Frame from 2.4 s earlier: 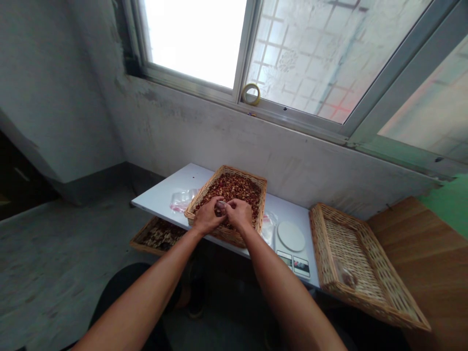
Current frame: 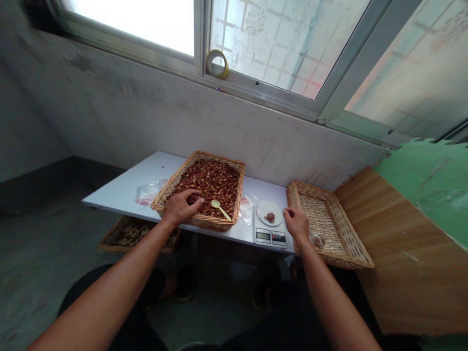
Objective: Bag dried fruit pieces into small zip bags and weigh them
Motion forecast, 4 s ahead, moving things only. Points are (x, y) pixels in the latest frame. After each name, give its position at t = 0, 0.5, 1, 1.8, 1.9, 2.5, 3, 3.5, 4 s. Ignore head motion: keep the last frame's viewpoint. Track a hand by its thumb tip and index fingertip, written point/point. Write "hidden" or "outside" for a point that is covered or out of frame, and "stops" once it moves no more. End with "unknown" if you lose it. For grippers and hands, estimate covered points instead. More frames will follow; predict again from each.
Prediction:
small zip bag of dried fruit: (270, 216) (270, 216) (270, 214) (233, 189) (233, 188) (230, 189) (235, 186) (251, 188) (311, 205)
left hand: (203, 199)/(201, 194) (203, 199)/(201, 195) (202, 200)/(201, 196) (201, 200)/(200, 197) (201, 200)/(200, 196) (203, 201)/(202, 197) (202, 200)/(201, 197) (202, 200)/(201, 196) (211, 198)/(210, 196)
right hand: (286, 210)/(284, 211) (275, 221)/(276, 211) (272, 218)/(272, 210) (244, 189)/(241, 188) (243, 189)/(241, 187) (240, 192)/(237, 189) (237, 192)/(237, 190) (252, 189)/(250, 189) (312, 210)/(312, 207)

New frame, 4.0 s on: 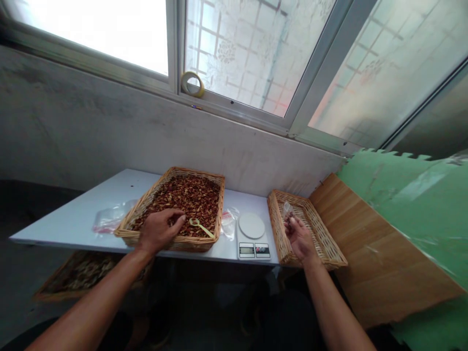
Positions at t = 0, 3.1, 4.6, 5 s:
small zip bag of dried fruit: (288, 214) (298, 248) stops
small clear zip bag: hidden (229, 233) (219, 284) (210, 309)
left hand: (189, 217)/(188, 215) outside (213, 282)/(214, 278) (212, 286)/(198, 298)
right hand: (290, 219)/(289, 215) (228, 243)/(226, 245) (232, 290)/(225, 294) (233, 292)/(232, 285)

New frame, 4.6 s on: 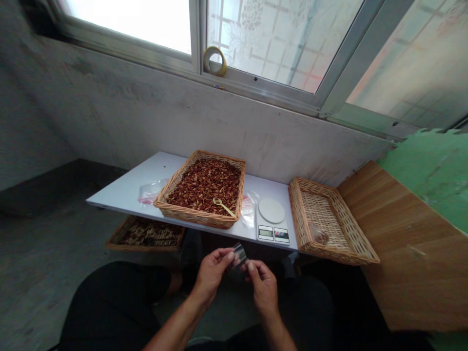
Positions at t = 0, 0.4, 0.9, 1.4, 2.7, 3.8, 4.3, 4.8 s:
small clear zip bag: (239, 256) (231, 275) (229, 267) (236, 268) (228, 254) (225, 266) (225, 270) (213, 241)
left hand: (234, 254)/(234, 251) (232, 257)/(221, 265) (229, 263)/(222, 275) (235, 270)/(235, 270) (227, 265)/(230, 268) (230, 274)/(232, 252) (226, 280)/(236, 255) (219, 246)/(226, 232)
right hand: (251, 263)/(244, 266) (251, 266)/(251, 259) (236, 265)/(234, 264) (241, 264)/(237, 267) (239, 262)/(235, 264) (240, 271)/(233, 267) (230, 288)/(218, 278) (221, 262)/(213, 241)

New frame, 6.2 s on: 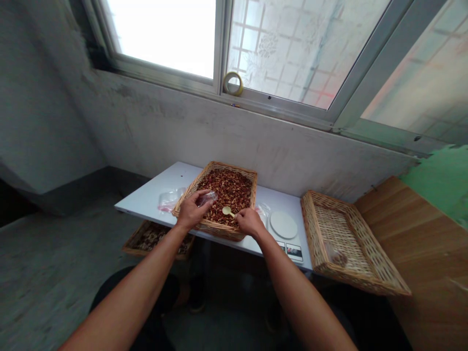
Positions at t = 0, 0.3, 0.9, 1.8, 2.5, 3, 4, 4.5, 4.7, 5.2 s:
pale yellow plastic spoon: (231, 214) (227, 214) (223, 208) hidden (228, 193) (219, 199) (237, 197) (226, 207) (226, 207) (226, 192)
right hand: (237, 216)/(236, 222) (235, 217)/(234, 222) (233, 209)/(230, 214) unknown

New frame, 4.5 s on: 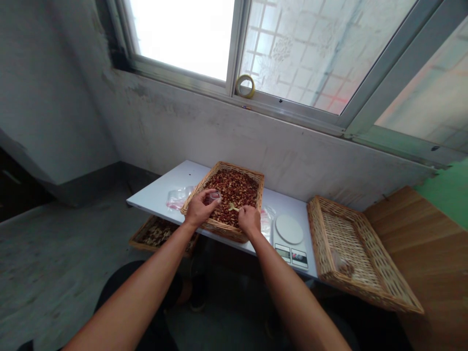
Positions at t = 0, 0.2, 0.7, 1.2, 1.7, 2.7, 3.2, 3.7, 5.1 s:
small clear zip bag: (213, 197) (213, 197) (214, 199) (215, 200) (216, 202) (227, 205) (234, 207) (289, 228) (294, 231)
pale yellow plastic spoon: (235, 208) (235, 208) (238, 192) (239, 201) (239, 207) (240, 220) stops
left hand: (221, 200)/(217, 191) (222, 200)/(217, 191) (223, 202)/(218, 192) (224, 203)/(219, 193) (223, 208)/(221, 193) (225, 207)/(227, 200) (222, 202)/(223, 198) (226, 205)/(225, 201) (226, 205)/(223, 203)
right hand: (242, 208)/(239, 214) (243, 208)/(239, 214) (249, 197)/(243, 201) (244, 207)/(243, 208) (221, 203)/(222, 197) (233, 202)/(230, 205) (242, 205)/(239, 205) (290, 224)/(290, 223) (313, 227)/(310, 230)

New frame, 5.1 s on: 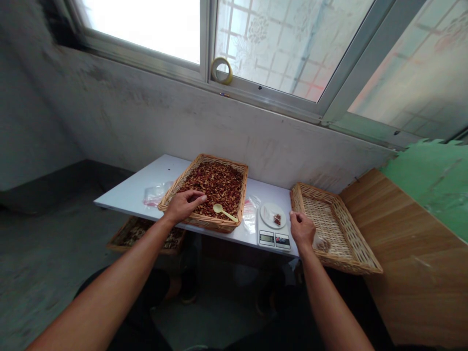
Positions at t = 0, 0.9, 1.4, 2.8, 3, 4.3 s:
small clear zip bag: (276, 217) (290, 215) (321, 235) stops
left hand: (206, 198)/(204, 196) (206, 200)/(205, 198) (208, 200)/(206, 200) (208, 202)/(206, 201) (208, 202)/(206, 201) (257, 232)/(259, 236)
right hand: (293, 212)/(291, 215) (302, 210)/(300, 210) (315, 229)/(316, 224) (252, 225)/(252, 229) (258, 223)/(256, 226) (279, 236)/(269, 235)

